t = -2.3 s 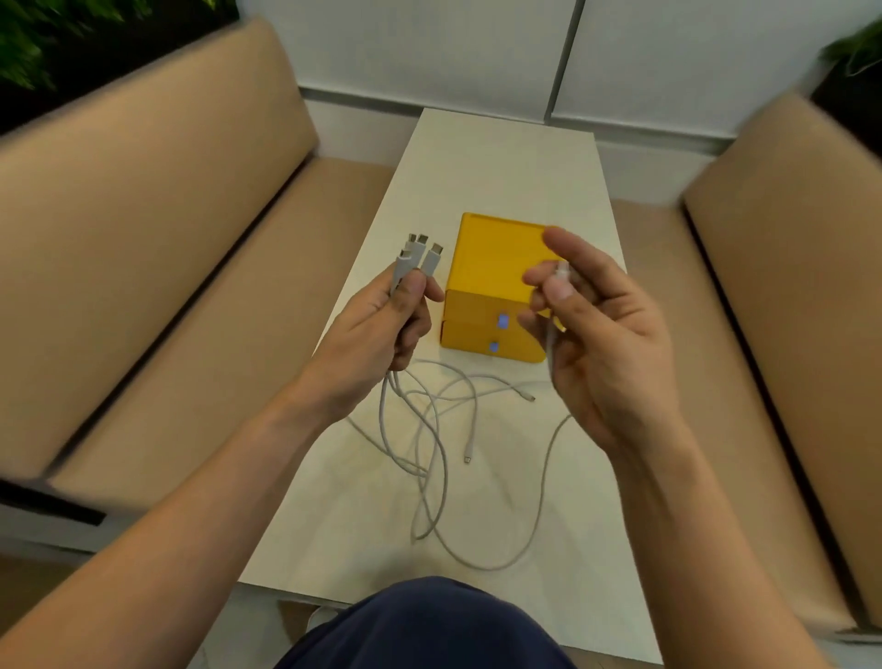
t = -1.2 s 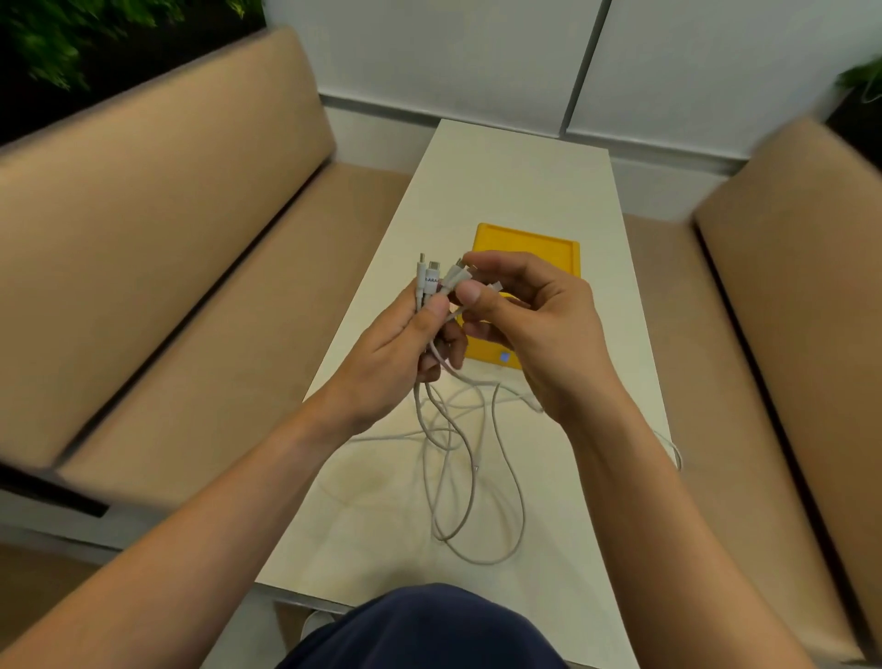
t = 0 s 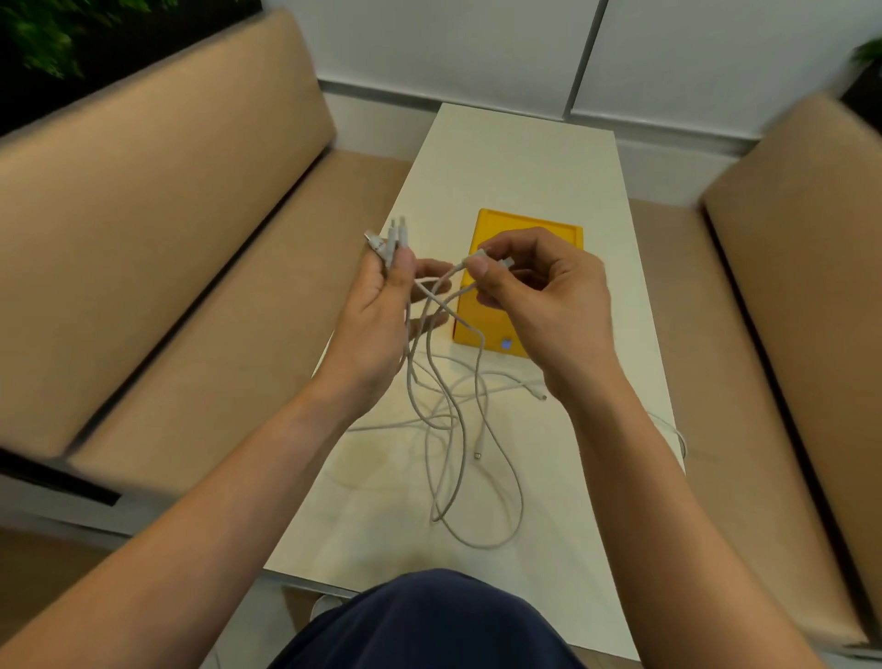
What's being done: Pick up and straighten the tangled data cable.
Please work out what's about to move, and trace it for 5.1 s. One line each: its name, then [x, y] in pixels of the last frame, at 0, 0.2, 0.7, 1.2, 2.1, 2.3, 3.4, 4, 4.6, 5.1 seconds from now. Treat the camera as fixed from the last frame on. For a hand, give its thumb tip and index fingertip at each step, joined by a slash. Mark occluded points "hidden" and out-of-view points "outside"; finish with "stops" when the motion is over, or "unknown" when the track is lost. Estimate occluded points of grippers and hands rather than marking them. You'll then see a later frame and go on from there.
left hand: [404, 249]/[424, 242] [334, 222]/[359, 235] [238, 151]/[283, 185] [365, 164]/[382, 210] [420, 229]/[465, 226] [429, 235]/[457, 246] [333, 135]/[366, 170] [374, 189]/[392, 227] [399, 297]/[410, 329] [389, 300]/[400, 332]
right hand: [477, 262]/[484, 257] [555, 275]/[559, 274] [613, 398]/[621, 403] [550, 392]/[558, 366] [434, 327]/[424, 327] [441, 320]/[430, 322] [541, 290]/[515, 285] [510, 370]/[497, 366] [479, 399]/[481, 397] [468, 348]/[467, 350]

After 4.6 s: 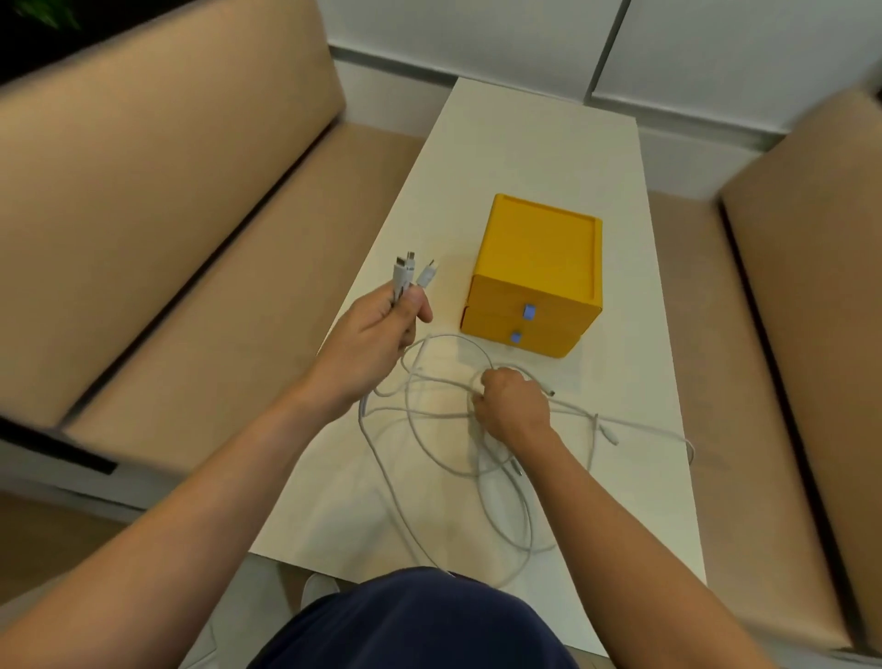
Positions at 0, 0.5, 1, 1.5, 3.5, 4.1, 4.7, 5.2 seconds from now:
bunch of white data cables: [462, 393] [469, 386] [472, 389] [474, 396] [448, 378] [476, 408] [463, 364] [555, 370]
left hand: [413, 287]/[422, 321] [401, 290]/[411, 323] [380, 250]/[391, 285] [337, 228]/[349, 263] [186, 104]/[233, 149] [369, 255]/[387, 298] [280, 180]/[305, 229] [479, 364]/[448, 377]
right hand: [485, 393]/[487, 390] [479, 342]/[478, 344] [524, 265]/[518, 274] [646, 186]/[774, 69] [591, 348]/[586, 343] [636, 401]/[644, 359] [476, 394]/[499, 399] [609, 313]/[626, 325]

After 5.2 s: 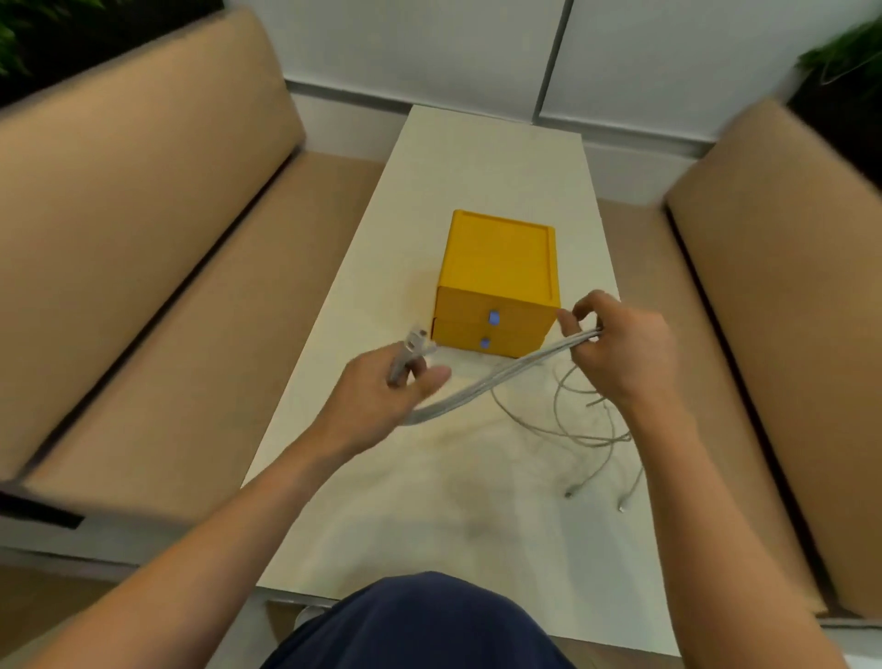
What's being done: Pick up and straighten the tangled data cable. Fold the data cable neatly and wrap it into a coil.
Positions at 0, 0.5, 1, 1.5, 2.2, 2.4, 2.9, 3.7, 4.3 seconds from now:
bunch of white data cables: [517, 367] [493, 388] [514, 369] [532, 405] [502, 457] [522, 456] [499, 455] [484, 464] [470, 467]
left hand: [444, 366]/[417, 383] [322, 346]/[304, 366] [389, 416]/[377, 430] [411, 432]/[390, 449] [380, 365]/[390, 393] [377, 356]/[396, 386] [401, 358]/[437, 359] [400, 370]/[408, 340] [387, 352]/[397, 320]
right hand: [562, 310]/[578, 320] [536, 408]/[560, 426] [585, 375]/[591, 371] [430, 457]/[431, 407] [441, 465]/[448, 376] [372, 436]/[398, 358] [397, 410]/[385, 394] [428, 388]/[424, 379] [421, 379]/[411, 378]

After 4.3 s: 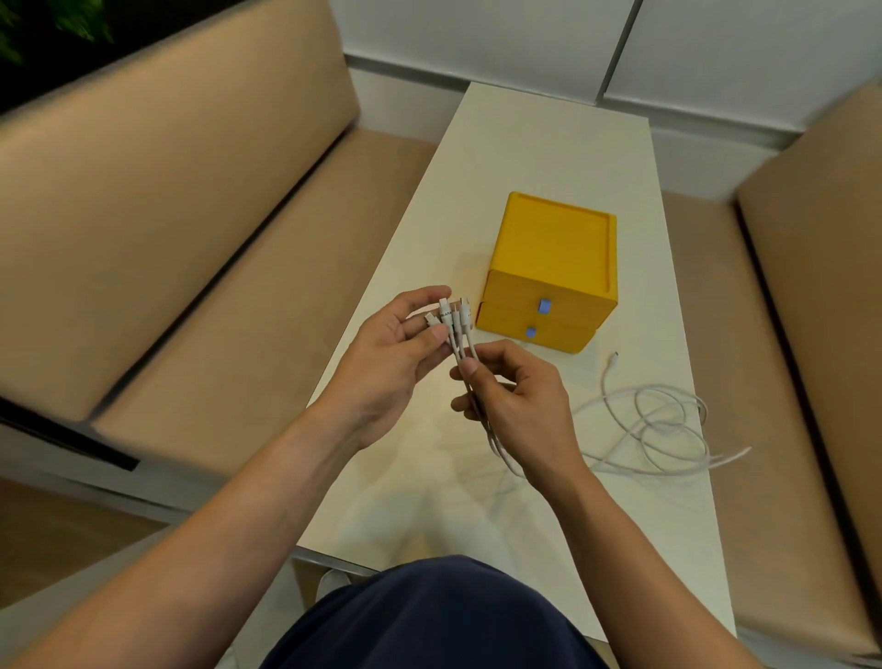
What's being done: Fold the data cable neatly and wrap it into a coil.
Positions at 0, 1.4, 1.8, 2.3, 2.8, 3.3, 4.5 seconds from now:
bunch of white data cables: [517, 455] [510, 430] [518, 437] [515, 441] [515, 438] [509, 436] [519, 431]
left hand: [440, 332]/[452, 300] [459, 324]/[471, 307] [460, 326]/[471, 311] [450, 316]/[462, 306] [449, 324]/[461, 310] [451, 315]/[468, 303] [444, 311]/[454, 303]
right hand: [472, 362]/[462, 360] [479, 338]/[469, 334] [473, 334]/[470, 336] [473, 337]/[472, 323] [471, 326]/[471, 320] [474, 325]/[470, 321] [458, 352]/[447, 368]

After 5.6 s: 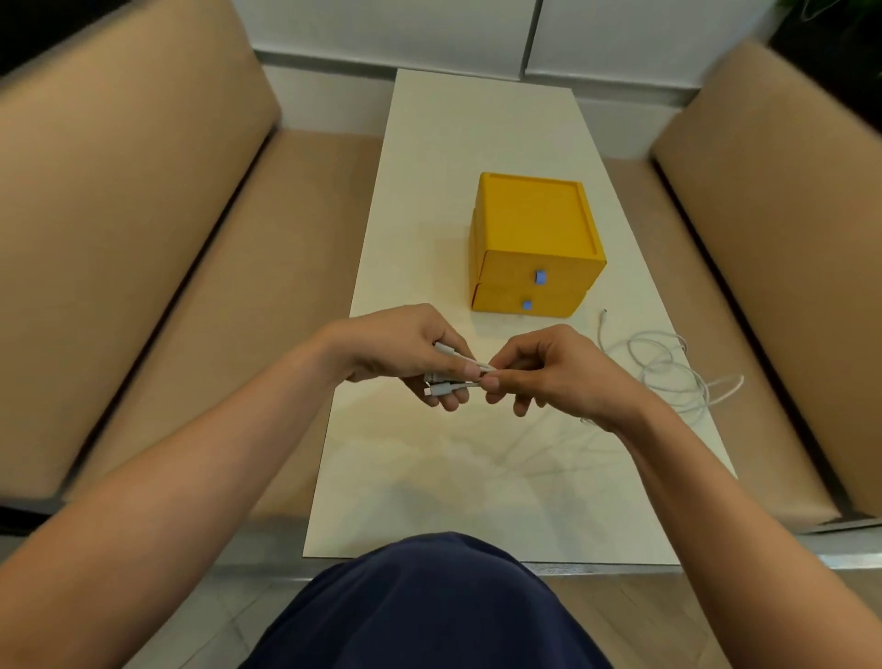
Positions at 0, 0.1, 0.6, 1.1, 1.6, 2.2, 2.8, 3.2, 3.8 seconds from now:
bunch of white data cables: [551, 383] [550, 385] [549, 386] [567, 391] [596, 373] stops
left hand: [483, 368]/[482, 380] [481, 358]/[477, 384] [480, 375]/[477, 392] [485, 364]/[482, 386] [497, 333]/[497, 367] [490, 372]/[493, 360] [489, 339]/[491, 344] [473, 337]/[480, 349] [488, 340]/[491, 351]
right hand: [485, 376]/[488, 382] [482, 377]/[489, 381] [474, 382]/[497, 377] [493, 368]/[503, 375] [517, 357]/[525, 372] [514, 353]/[527, 376] [516, 337]/[520, 358] [510, 343]/[518, 362] [521, 343]/[521, 354]

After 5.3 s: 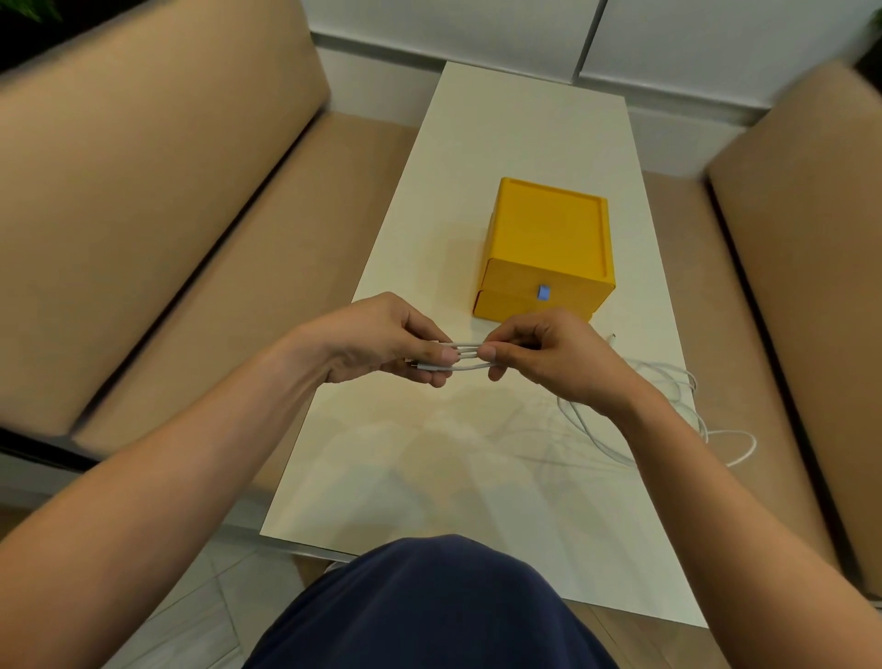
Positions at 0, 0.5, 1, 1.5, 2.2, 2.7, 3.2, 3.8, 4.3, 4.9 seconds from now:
bunch of white data cables: [562, 397] [564, 404] [567, 406] [579, 395] [573, 391] [584, 396] [579, 385] [591, 395] [594, 404] [553, 450]
left hand: [453, 357]/[454, 359] [461, 357]/[460, 376] [459, 369]/[461, 385] [464, 345]/[467, 355] [452, 324]/[458, 331] [462, 338]/[452, 350] [450, 330]/[448, 341] [465, 377]/[467, 395] [484, 368]/[479, 393] [449, 392]/[431, 413]
right hand: [484, 347]/[481, 355] [479, 361]/[494, 387] [492, 375]/[488, 381] [486, 358]/[501, 367] [503, 336]/[498, 365] [520, 331]/[533, 363] [508, 343]/[498, 351] [509, 362]/[515, 377] [514, 366]/[521, 386] [511, 421]/[498, 422]

